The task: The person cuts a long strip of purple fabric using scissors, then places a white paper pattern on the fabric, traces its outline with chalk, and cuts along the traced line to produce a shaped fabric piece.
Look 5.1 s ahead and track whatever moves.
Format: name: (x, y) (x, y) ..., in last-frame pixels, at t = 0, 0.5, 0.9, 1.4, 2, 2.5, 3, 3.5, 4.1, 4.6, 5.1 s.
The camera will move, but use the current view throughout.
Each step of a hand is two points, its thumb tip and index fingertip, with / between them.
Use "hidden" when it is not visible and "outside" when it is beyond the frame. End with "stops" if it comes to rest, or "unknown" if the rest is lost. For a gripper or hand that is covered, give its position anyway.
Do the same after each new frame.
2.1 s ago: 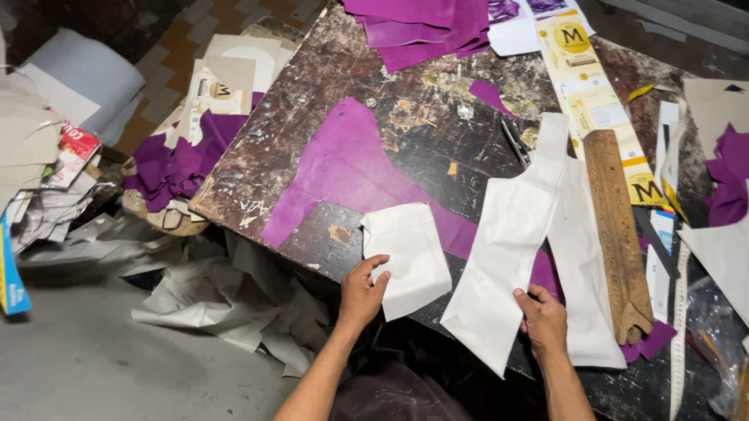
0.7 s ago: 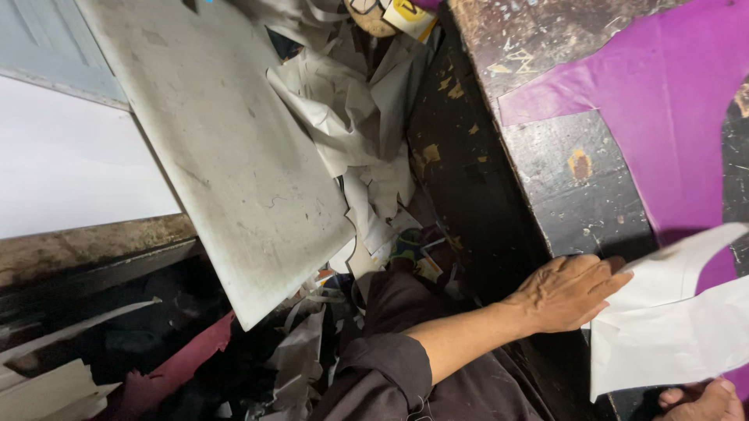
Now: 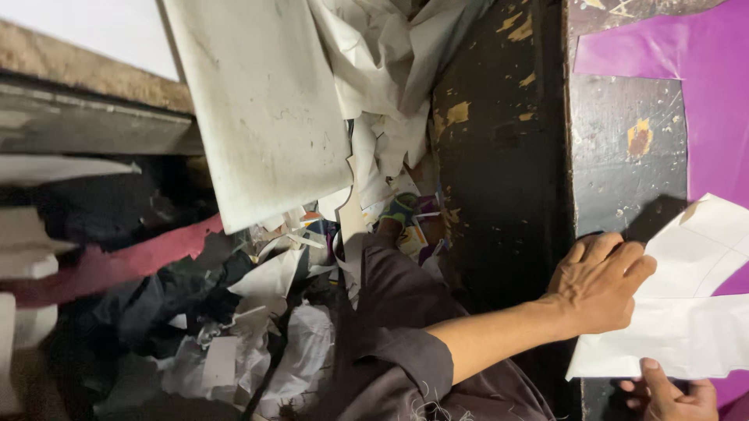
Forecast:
small white paper pattern: (696, 251) (686, 234) (666, 231) (667, 226) (669, 221) (665, 220) (691, 234) (652, 236) (701, 215) (688, 200) (683, 189)
long white paper pattern with narrow neck: (691, 337) (692, 306) (676, 303) (672, 291) (677, 283) (679, 280) (741, 302) (699, 307) (685, 299) (715, 307) (733, 313)
left hand: (622, 296)/(649, 268) (644, 258)/(656, 234) (662, 250)/(671, 227) (666, 236)/(663, 223) (651, 247)/(656, 232) (653, 244)/(662, 227) (628, 250)/(635, 244) (596, 275)/(611, 245) (648, 211)/(689, 192) (642, 198)/(675, 179) (654, 184)/(685, 161)
right hand: (644, 353)/(660, 348) (651, 341)/(673, 340) (663, 343)/(671, 336) (678, 316)/(663, 313) (662, 326)/(659, 322) (663, 322)/(655, 323) (647, 333)/(638, 333) (623, 348)/(602, 350) (618, 322)/(601, 324) (669, 338)/(652, 332) (661, 338)/(654, 320)

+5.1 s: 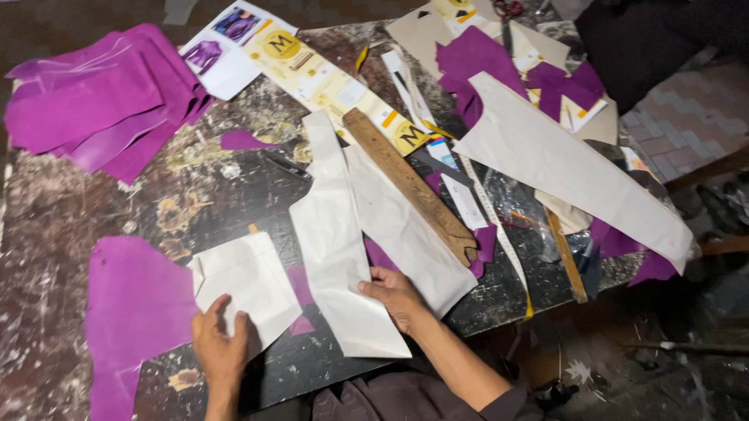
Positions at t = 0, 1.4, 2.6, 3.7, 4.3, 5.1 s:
small white paper pattern: (248, 289) (500, 177) (569, 180) (573, 172) (578, 166) (571, 189)
long white paper pattern with narrow neck: (336, 240) (499, 216) (526, 183) (522, 174) (520, 180) (620, 155)
wide white paper pattern: (410, 234) (410, 234) (410, 234) (410, 234) (399, 231) (376, 205)
long purple fabric with folded end: (138, 302) (138, 302) (228, 289) (259, 291) (237, 290) (237, 290)
left hand: (242, 313)/(227, 294) (339, 314)/(338, 302) (366, 241)/(360, 214) (264, 234)/(235, 233) (363, 241)/(351, 242) (319, 237)/(316, 232)
right hand: (360, 285)/(355, 277) (516, 206)/(518, 159) (512, 222)/(527, 183) (518, 220)/(526, 198) (535, 219)/(555, 178) (649, 183)/(644, 181)

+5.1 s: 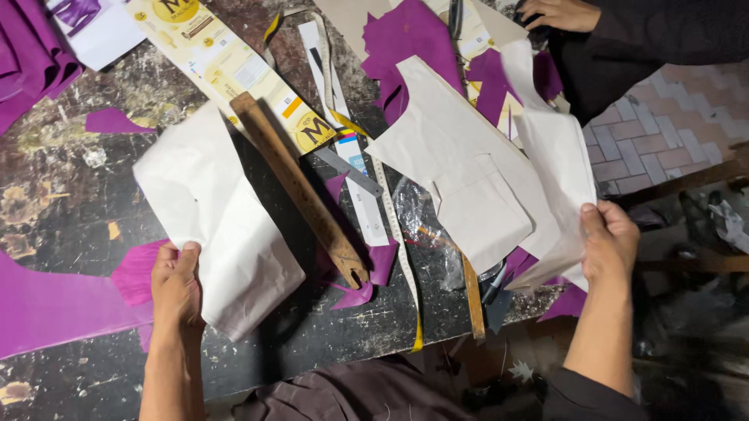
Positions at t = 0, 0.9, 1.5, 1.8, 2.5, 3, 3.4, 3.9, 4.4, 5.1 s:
long white paper pattern with narrow neck: (559, 170) (578, 239) (395, 263) (366, 258) (375, 189) (393, 204) (350, 198) (354, 218) stops
wide white paper pattern: (222, 222) (350, 190) (329, 152) (329, 152) (329, 152) (348, 174) (334, 197) hidden hidden hidden
wide irregular purple fabric piece: (410, 41) (410, 41) (410, 41) (410, 41) (410, 41) (410, 41) (410, 41) (412, 38) (422, 17) (241, 86)
purple fabric strip: hidden hidden hidden hidden hidden hidden hidden hidden (474, 71) (344, 97)
left hand: (190, 242)/(192, 235) (321, 195)/(300, 176) (373, 269)/(358, 236) (333, 235)/(328, 230) (324, 241)/(296, 229) (344, 248)/(311, 218) (336, 270)/(318, 250) (332, 278)/(313, 253) (305, 277)/(307, 268) (256, 251)/(140, 197)
right hand: (584, 205)/(581, 202) (578, 255)/(570, 258) (423, 274)/(426, 264) (398, 298)/(401, 281) (406, 241)/(414, 232) (422, 260)/(418, 259) (385, 277)/(406, 282) (445, 62)/(458, 64) outside outside

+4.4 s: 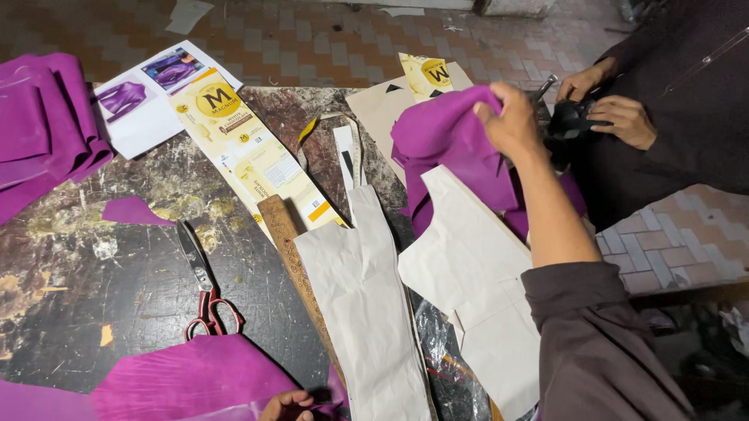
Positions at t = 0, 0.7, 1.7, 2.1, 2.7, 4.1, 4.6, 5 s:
long white paper pattern with narrow neck: (365, 304) (365, 304) (365, 304) (365, 304) (365, 304) (406, 311) (413, 330) (367, 363)
wide irregular purple fabric piece: (456, 140) (289, 242) outside (154, 406) (76, 362) stops
purple fabric strip: (497, 181) (381, 225) (309, 232) (317, 213) outside (130, 395) (90, 417) (90, 417)
left hand: (307, 387)/(309, 372) (273, 419)/(156, 378) outside (35, 393)/(15, 375) (67, 400)/(127, 397) outside/(1, 418) outside outside
right hand: (471, 102)/(479, 92) (256, 132)/(326, 158) (213, 338)/(217, 324) (340, 231)/(352, 226) (259, 324)/(272, 332) (424, 368)/(448, 357) (444, 380)/(442, 367) (389, 413)/(389, 385)

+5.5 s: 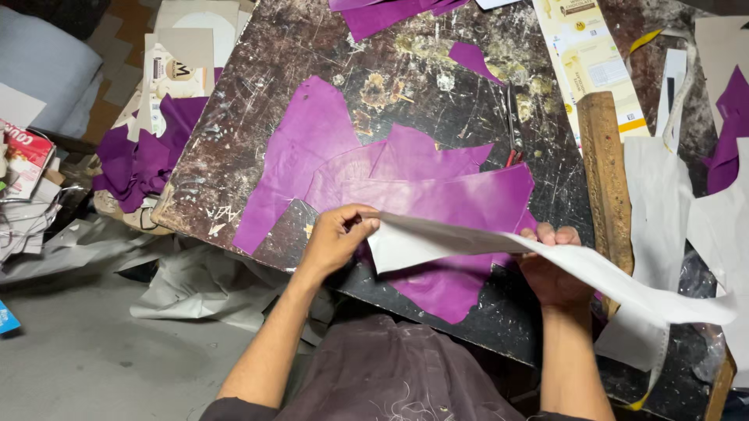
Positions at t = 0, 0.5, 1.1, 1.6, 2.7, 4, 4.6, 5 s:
long white paper pattern with narrow neck: (527, 243) (517, 226) (501, 246) (504, 243) (471, 209) (540, 213) (465, 211) (410, 236)
purple fabric strip: (445, 199) (445, 199) (445, 199) (445, 199) (445, 199) (448, 186) (356, 208) (358, 211)
left hand: (374, 224)/(377, 214) (339, 219)/(348, 210) (347, 245)/(351, 235) (348, 253)/(350, 245) (346, 254)/(345, 243) (335, 184)/(342, 176) (273, 242)/(286, 217) (314, 252)/(309, 213)
right hand: (580, 247)/(564, 246) (558, 222)/(542, 220) (656, 300)/(598, 239) (599, 247)/(586, 236) (555, 201)/(566, 200) (583, 203)/(583, 195) (469, 259)/(466, 242) (450, 242)/(458, 237)

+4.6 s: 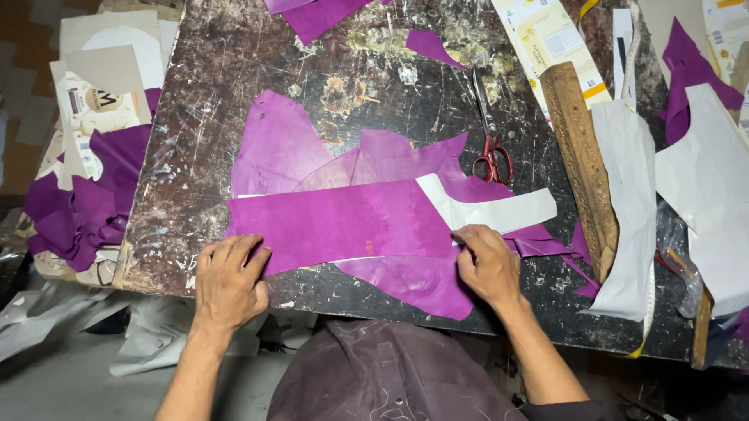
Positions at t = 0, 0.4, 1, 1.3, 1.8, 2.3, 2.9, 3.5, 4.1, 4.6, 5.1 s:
long white paper pattern with narrow neck: (456, 210) (436, 216) stops
purple fabric strip: (339, 222) (341, 224) (346, 230) (355, 211) (342, 235) (355, 227) (340, 216) (345, 229) (334, 221) stops
left hand: (259, 277)/(267, 247) (305, 277)/(292, 238) (252, 267)/(264, 246) (293, 270)/(276, 228) (244, 239)/(244, 237) (264, 248)/(241, 212) (221, 229)/(215, 221) (251, 239)/(241, 225) (245, 205)/(225, 199) (240, 203)/(216, 198) (240, 206)/(214, 202)
right hand: (462, 251)/(457, 235) (440, 237)/(447, 231) (464, 216)/(461, 207) (469, 187)/(460, 189) (447, 197)/(443, 195) (445, 208)/(448, 198) (466, 221)/(467, 213) (459, 255)/(448, 249) (444, 267)/(433, 255) (442, 270)/(432, 255) (426, 256)/(438, 240)

